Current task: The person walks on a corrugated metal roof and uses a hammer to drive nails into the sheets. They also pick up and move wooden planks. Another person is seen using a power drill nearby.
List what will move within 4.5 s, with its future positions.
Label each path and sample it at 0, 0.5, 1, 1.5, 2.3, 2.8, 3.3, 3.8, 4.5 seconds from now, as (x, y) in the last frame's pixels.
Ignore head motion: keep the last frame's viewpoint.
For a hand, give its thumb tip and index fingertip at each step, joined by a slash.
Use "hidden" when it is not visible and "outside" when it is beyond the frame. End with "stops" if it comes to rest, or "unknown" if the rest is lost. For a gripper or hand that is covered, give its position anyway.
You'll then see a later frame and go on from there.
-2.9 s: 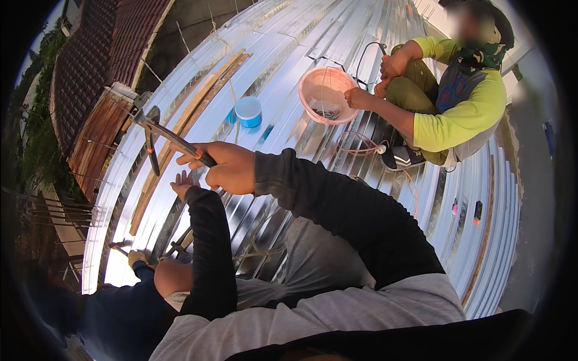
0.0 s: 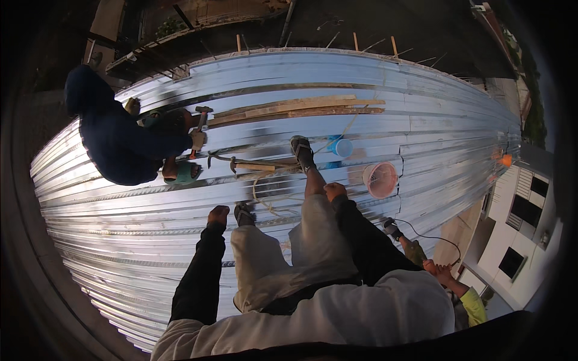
bundle of long wooden planks: (284, 107) (290, 107) (299, 107) (301, 108) (327, 110) (374, 92) (506, 36) (521, 95) (532, 90)
short weathered wooden plank: (332, 111) (326, 108) (326, 114) (379, 101) (424, 142) (477, 148) (523, 97) (524, 121) hidden
left hand: (226, 211)/(226, 210) (270, 114)/(271, 99) (270, 116)/(268, 98) (272, 118)/(269, 101) (287, 135)/(279, 124) (307, 139)/(296, 113) (448, 101)/(447, 69) (470, 123)/(453, 115) (510, 90)/(484, 91)
right hand: (323, 186)/(324, 187) (318, 118)/(321, 105) (318, 123)/(320, 113) (364, 95)/(369, 95) (438, 137)/(436, 140) (479, 138)/(476, 137) (513, 73)/(506, 58) (518, 94)/(503, 72) (529, 85)/(521, 68)

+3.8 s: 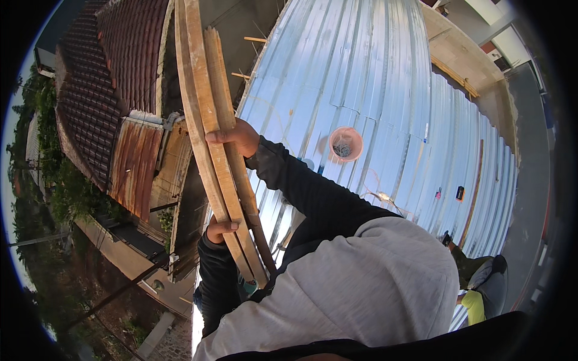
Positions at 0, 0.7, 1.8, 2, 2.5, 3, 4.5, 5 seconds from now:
bundle of long wooden planks: (210, 153) (204, 106) (250, 60) (213, 45) (220, 24) (286, 0) outside outside
left hand: (234, 228)/(243, 202) (207, 184)/(228, 157) (242, 118)/(245, 105) (215, 115)/(217, 101) (224, 74)/(222, 71) (284, 29)/(278, 31) outside outside
right hand: (216, 135)/(206, 127) (209, 76)/(199, 74) (257, 60)/(245, 61) (217, 58)/(207, 63) (343, 51)/(340, 55) (398, 48)/(396, 52) outside/(414, 2) outside

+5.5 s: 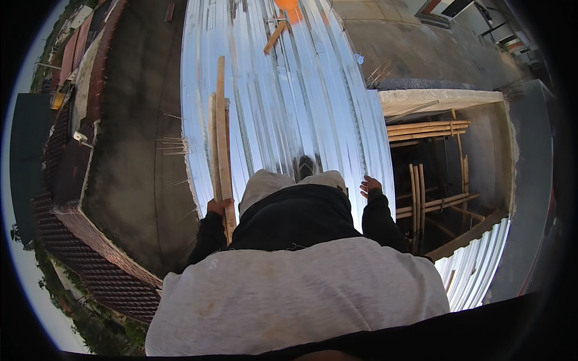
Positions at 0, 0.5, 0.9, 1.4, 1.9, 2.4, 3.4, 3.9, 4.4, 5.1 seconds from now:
bundle of long wooden planks: (221, 158) (210, 56) outside outside outside (386, 16) (358, 77) (360, 68) (382, 79) outside
left hand: (229, 201)/(226, 198) (208, 105)/(203, 99) (231, 24)/(238, 19) outside outside (331, 2)/(355, 15) (340, 72)/(355, 74) (345, 65)/(360, 65) (353, 68)/(363, 71) outside
right hand: (364, 176)/(363, 177) (310, 64)/(313, 68) outside/(261, 0) outside outside (382, 1)/(399, 13) (354, 57)/(367, 79) (353, 47)/(371, 74) (366, 53)/(374, 65) outside

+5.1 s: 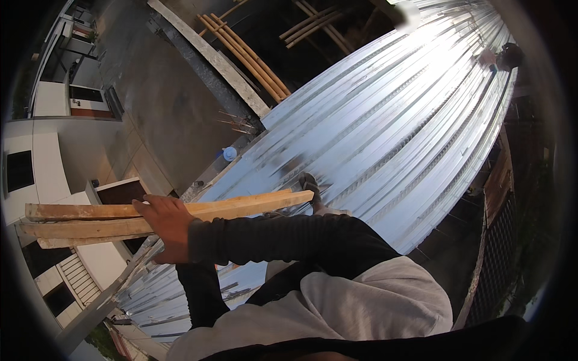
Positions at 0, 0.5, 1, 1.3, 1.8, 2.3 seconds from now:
bundle of long wooden planks: (176, 218) (227, 194) (259, 184) (250, 196) (230, 223) (226, 221)
left hand: (176, 228)/(171, 207) (167, 185)/(178, 164) (214, 161)/(230, 145) (203, 180)/(219, 163) (185, 213)/(200, 196) (181, 209)/(196, 192)
right hand: (161, 253)/(142, 196) (285, 234)/(269, 198) (307, 238)/(301, 198) (304, 242)/(299, 209) (289, 253)/(284, 227) (285, 256)/(283, 227)

